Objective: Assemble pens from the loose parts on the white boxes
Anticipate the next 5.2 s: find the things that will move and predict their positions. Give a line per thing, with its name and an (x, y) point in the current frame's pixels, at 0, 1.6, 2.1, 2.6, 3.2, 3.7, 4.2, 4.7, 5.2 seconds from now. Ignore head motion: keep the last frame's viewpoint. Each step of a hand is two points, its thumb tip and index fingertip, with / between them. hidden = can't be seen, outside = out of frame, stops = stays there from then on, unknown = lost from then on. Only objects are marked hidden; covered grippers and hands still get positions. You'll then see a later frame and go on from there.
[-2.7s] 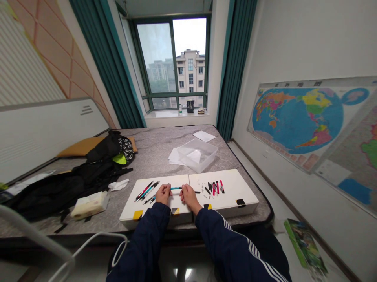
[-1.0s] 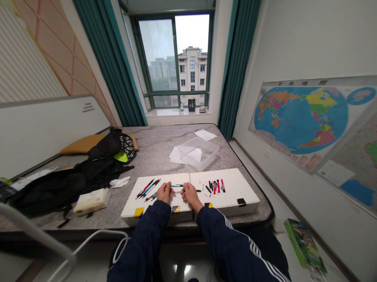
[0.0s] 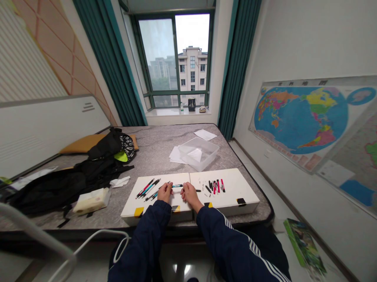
light blue pen barrel: (177, 186) (171, 181) (174, 183) (173, 183) (174, 183) (173, 184) (173, 184) (175, 187) (212, 178)
right hand: (184, 182)/(183, 190) (180, 190)/(182, 189) (180, 189)/(179, 189) (179, 187)/(178, 187) (198, 177)/(197, 175) (211, 180)/(209, 180) (207, 177)/(205, 177) (180, 187)/(179, 183) (216, 179)/(217, 178)

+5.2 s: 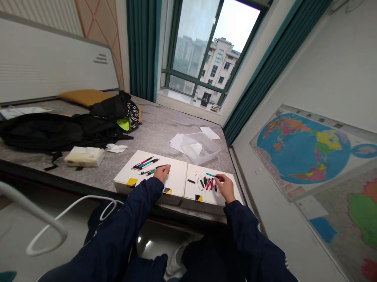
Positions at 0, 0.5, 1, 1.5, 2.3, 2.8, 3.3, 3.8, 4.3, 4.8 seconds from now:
light blue pen barrel: (212, 175) (211, 183) stops
left hand: (170, 166)/(167, 174) (170, 166)/(167, 174) (165, 163)/(169, 173) (162, 162)/(168, 171) (166, 164)/(171, 168) (167, 165)/(172, 169) unknown
right hand: (215, 178)/(215, 176) (215, 188)/(214, 186) (216, 187)/(215, 185) (180, 183)/(178, 180) (165, 175)/(161, 172) (165, 173)/(163, 169) (201, 174)/(200, 175) (210, 179)/(209, 180) (210, 178)/(209, 179) (211, 170)/(208, 171)

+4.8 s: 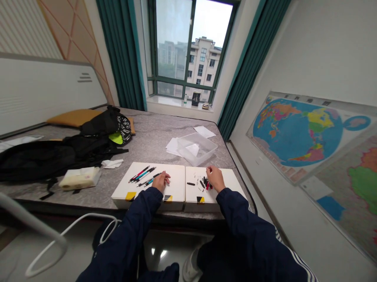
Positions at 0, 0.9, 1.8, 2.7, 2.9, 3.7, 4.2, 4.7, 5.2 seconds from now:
teal pen with black grip: (148, 182) (148, 182) (148, 182) hidden hidden hidden (159, 175) (160, 175) (163, 177)
left hand: (165, 171)/(170, 178) (160, 169)/(162, 172) (148, 158)/(154, 161) (148, 160)/(161, 165) (151, 158)/(162, 167) (166, 173)/(165, 176) (162, 178)/(163, 173) stops
right hand: (208, 170)/(206, 171) (172, 182)/(170, 182) (154, 196)/(156, 201) (154, 212)/(137, 199) (145, 213)/(138, 203) (164, 184)/(162, 187) (173, 179)/(171, 184) stops

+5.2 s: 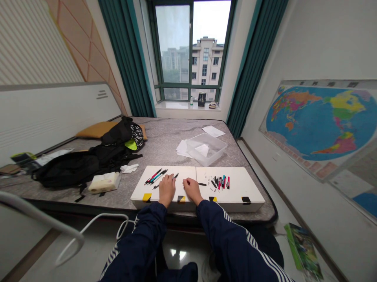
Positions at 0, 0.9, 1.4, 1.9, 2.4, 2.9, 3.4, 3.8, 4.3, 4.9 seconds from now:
teal pen with black grip: (174, 178) (181, 181) (182, 180) (182, 181) (182, 182) (182, 182) (180, 180) stops
left hand: (175, 179)/(174, 175) (182, 183)/(183, 180) (182, 184)/(184, 181) (182, 183)/(183, 182) (182, 184)/(183, 181) (183, 184)/(183, 180) (180, 181)/(180, 181) stops
right hand: (184, 180)/(183, 185) (187, 176)/(185, 186) (187, 177)/(186, 187) (187, 177)/(186, 186) (187, 177)/(186, 185) (188, 177)/(187, 184) (186, 179)/(186, 180) (213, 173)/(213, 173) (233, 182)/(232, 182) (233, 182)/(231, 180)

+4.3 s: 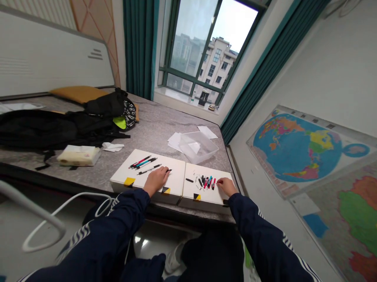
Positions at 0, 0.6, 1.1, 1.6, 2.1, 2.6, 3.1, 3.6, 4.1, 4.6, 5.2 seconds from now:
right hand: (218, 184)/(217, 183) (218, 184)/(216, 182) (202, 171)/(202, 174) (175, 169)/(174, 178) (180, 169)/(178, 178) (178, 170)/(177, 178) (178, 170)/(177, 177) (178, 170)/(176, 176) (177, 171)/(176, 176) stops

